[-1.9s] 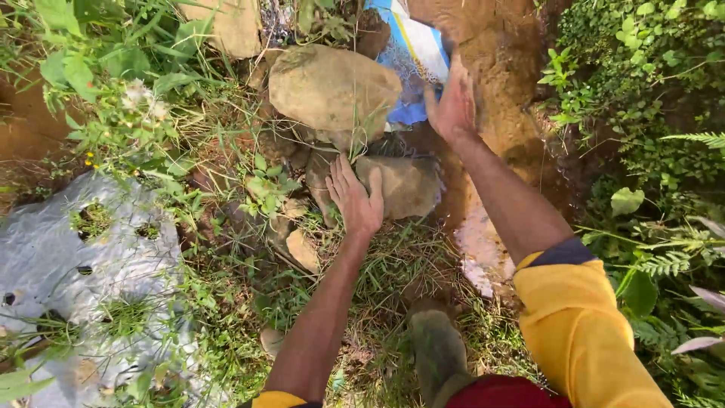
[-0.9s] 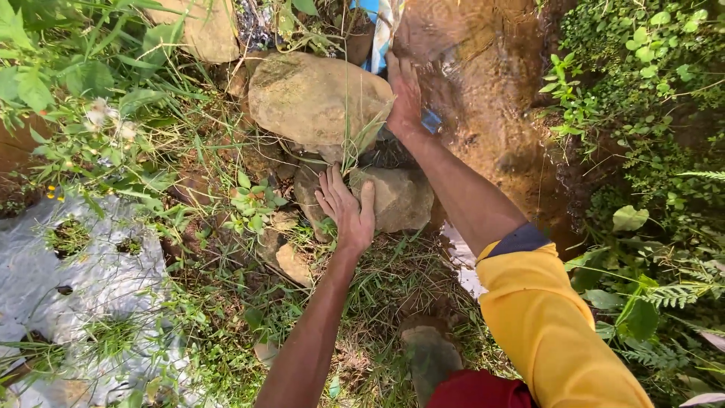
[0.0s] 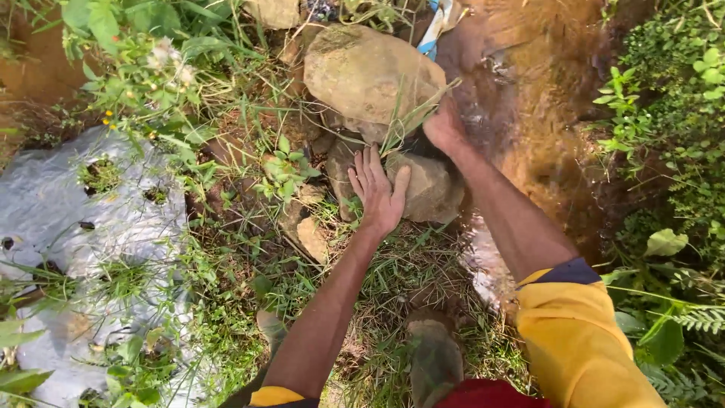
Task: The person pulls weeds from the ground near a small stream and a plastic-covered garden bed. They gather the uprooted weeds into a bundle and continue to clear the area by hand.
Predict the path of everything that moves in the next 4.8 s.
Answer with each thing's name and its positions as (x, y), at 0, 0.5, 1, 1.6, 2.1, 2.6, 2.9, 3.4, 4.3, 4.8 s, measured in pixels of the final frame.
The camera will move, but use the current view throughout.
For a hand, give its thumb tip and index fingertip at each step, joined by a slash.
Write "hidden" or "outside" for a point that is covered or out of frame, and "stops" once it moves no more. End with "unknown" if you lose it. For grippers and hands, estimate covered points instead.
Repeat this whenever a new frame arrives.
blue and white plastic sack: (436, 34) (434, 31) (435, 43) (414, 54) stops
left hand: (407, 168)/(374, 146) (411, 169)/(379, 146) (409, 171)/(379, 146) (403, 192)/(367, 166) (398, 193)/(365, 169) (399, 194)/(359, 168) (502, 264)/(511, 227) (486, 229)/(478, 213) (453, 250)/(448, 257) (334, 220)/(353, 237)
right hand: (414, 100)/(413, 97) (423, 96)/(424, 88) (425, 127)/(426, 109) (447, 154)/(440, 139) (478, 202)/(492, 180) (506, 274)/(525, 249) (518, 277)/(538, 258) (510, 179)/(504, 178) (456, 228)/(469, 249) (547, 159)/(537, 160)

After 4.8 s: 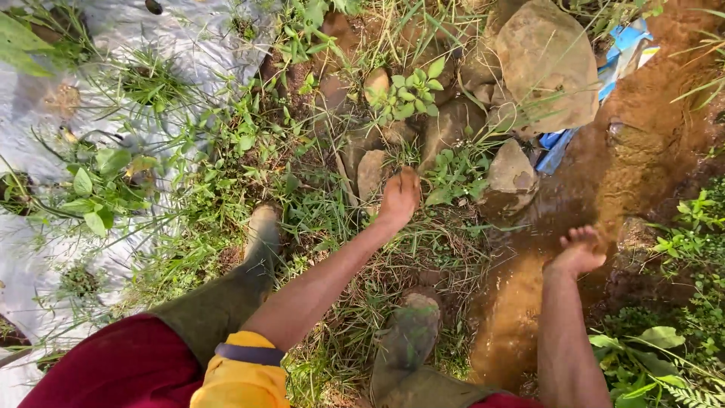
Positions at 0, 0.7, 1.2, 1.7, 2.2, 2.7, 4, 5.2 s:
left hand: (409, 169)/(416, 194) (399, 118)/(410, 149) (379, 106)/(372, 136) (288, 62)/(307, 60) (198, 112)/(180, 110) (85, 87)/(125, 102) (235, 289)/(242, 290) (203, 292)/(224, 293)
right hand: (604, 230)/(593, 227) (513, 169)/(493, 189) (604, 191)/(588, 214) (301, 42)/(292, 66) (266, 81)/(277, 84) (229, 56)/(263, 93) (282, 225)/(278, 239) (292, 170)/(301, 203)

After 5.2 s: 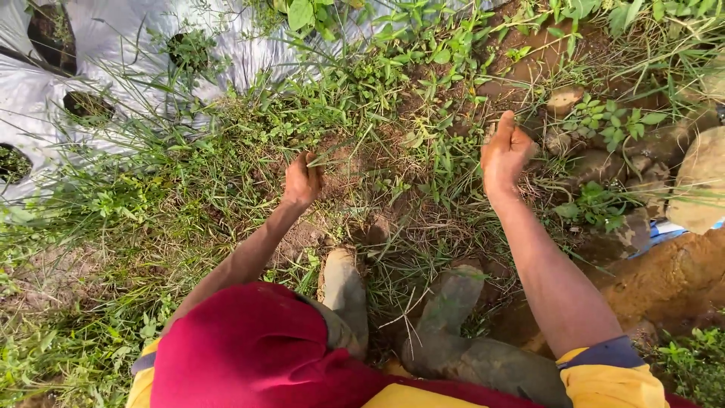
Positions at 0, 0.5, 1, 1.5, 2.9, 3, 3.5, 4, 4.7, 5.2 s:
leafy weed with white fluffy flowers: outside outside outside outside (691, 125) (669, 115) (451, 107) (418, 93) (396, 90) (387, 122)
left hand: (316, 157)/(326, 171) (317, 150)/(327, 170) (317, 164)/(321, 171) (288, 164)/(292, 170) (425, 161)/(454, 89) (449, 153)/(464, 87) (383, 50)/(394, 75) outside/(361, 21) (425, 169)/(409, 23) (372, 143)/(379, 100)
right hand: (510, 116)/(495, 147) (498, 119)/(479, 138) (495, 123)/(491, 125) (713, 62)/outside (603, 209)/(586, 177) (558, 189)/(549, 143) (553, 88)/(547, 68) (494, 132)/(489, 119) (500, 100)/(492, 78) (475, 110)/(470, 96)

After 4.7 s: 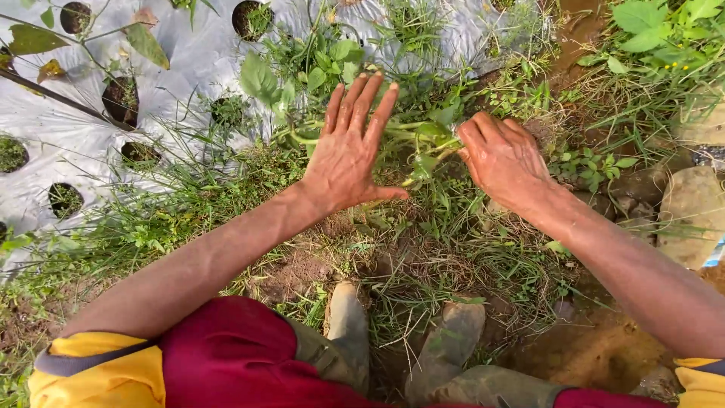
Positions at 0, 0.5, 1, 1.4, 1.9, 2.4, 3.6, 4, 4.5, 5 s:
leafy weed with white fluffy flowers: (385, 136) (381, 160) (375, 123) (377, 132) (368, 114) (322, 116) (243, 109) (236, 123) (227, 115) (229, 110)
left hand: (413, 200)/(392, 88) (369, 180)/(375, 146) (364, 135)/(370, 108) (367, 150)/(369, 129) (370, 127)/(374, 101) (332, 124)/(333, 109) (239, 130)/(244, 128) (225, 131)/(229, 127) (204, 139)/(232, 143) (205, 137)/(222, 140)
right hand: (474, 146)/(466, 128) (455, 154)/(450, 143) (435, 140)/(430, 123) (436, 139)/(430, 122) (392, 130)/(385, 81) (356, 138)/(351, 131) (269, 123)/(267, 119) (247, 137)/(253, 138) (247, 121)/(257, 121) (247, 111)/(260, 110)

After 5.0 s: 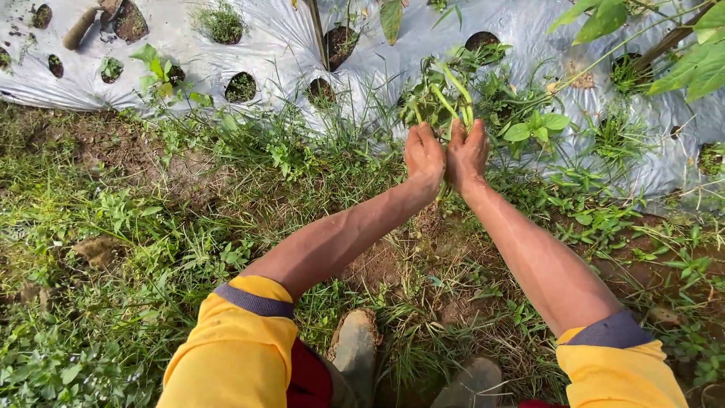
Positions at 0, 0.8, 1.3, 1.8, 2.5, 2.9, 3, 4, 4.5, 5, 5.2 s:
leafy weed with white fluffy flowers: (447, 113) (412, 113) (418, 120) (425, 119) (453, 112) (454, 116) (455, 120) (453, 126) (436, 135) (436, 129) (446, 130)
left hand: (424, 124)/(419, 131) (430, 121)/(405, 126) (425, 123)/(402, 119) (429, 147)/(406, 136) (424, 152)/(421, 157) (429, 153)/(426, 159) (435, 152)/(433, 159) (419, 149)/(425, 152) (400, 159)/(396, 170) (389, 144)/(399, 142) (417, 151)/(417, 164)
right hand: (462, 123)/(467, 128) (433, 141)/(429, 132) (416, 154)/(418, 149) (443, 159)/(438, 152) (468, 139)/(468, 136) (478, 135)/(469, 131) (478, 136)/(472, 131) (467, 146)/(465, 135) (544, 137)/(539, 136) (454, 146)/(449, 140) (456, 151)/(453, 145)

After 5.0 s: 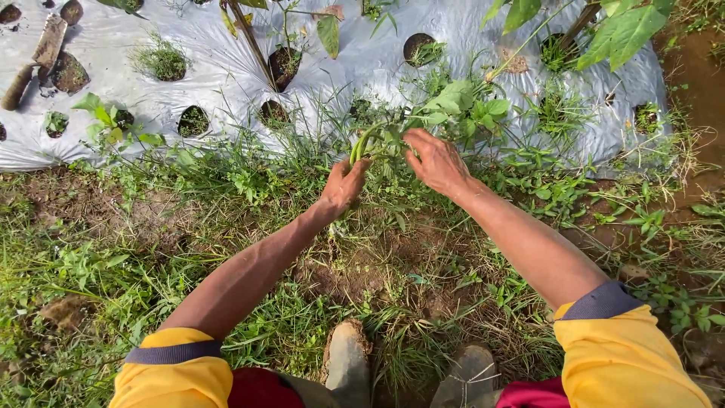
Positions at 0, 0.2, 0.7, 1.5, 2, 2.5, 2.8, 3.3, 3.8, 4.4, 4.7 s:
leafy weed with white fluffy flowers: (387, 136) (396, 135) (399, 142) (415, 136) (403, 128) (392, 128) (388, 151) (393, 162) (407, 150) (421, 151) (374, 135)
left hand: (346, 157)/(355, 153) (372, 160)/(376, 172) (376, 165)/(374, 179) (394, 156)/(391, 170) (370, 158)/(372, 170) (365, 163)/(360, 171) (375, 180)/(363, 170) (377, 184)/(364, 170) (385, 174)/(386, 153) (396, 172)/(387, 166) (358, 160)/(350, 151)
right hand: (405, 150)/(400, 145) (410, 154)/(406, 148) (412, 160)/(412, 145) (434, 146)/(436, 130) (482, 128)/(482, 126) (424, 131)/(429, 116) (402, 148)/(404, 139) (406, 157)/(407, 154) (416, 132)/(417, 133) (489, 107)/(487, 115) (492, 142)/(493, 131)

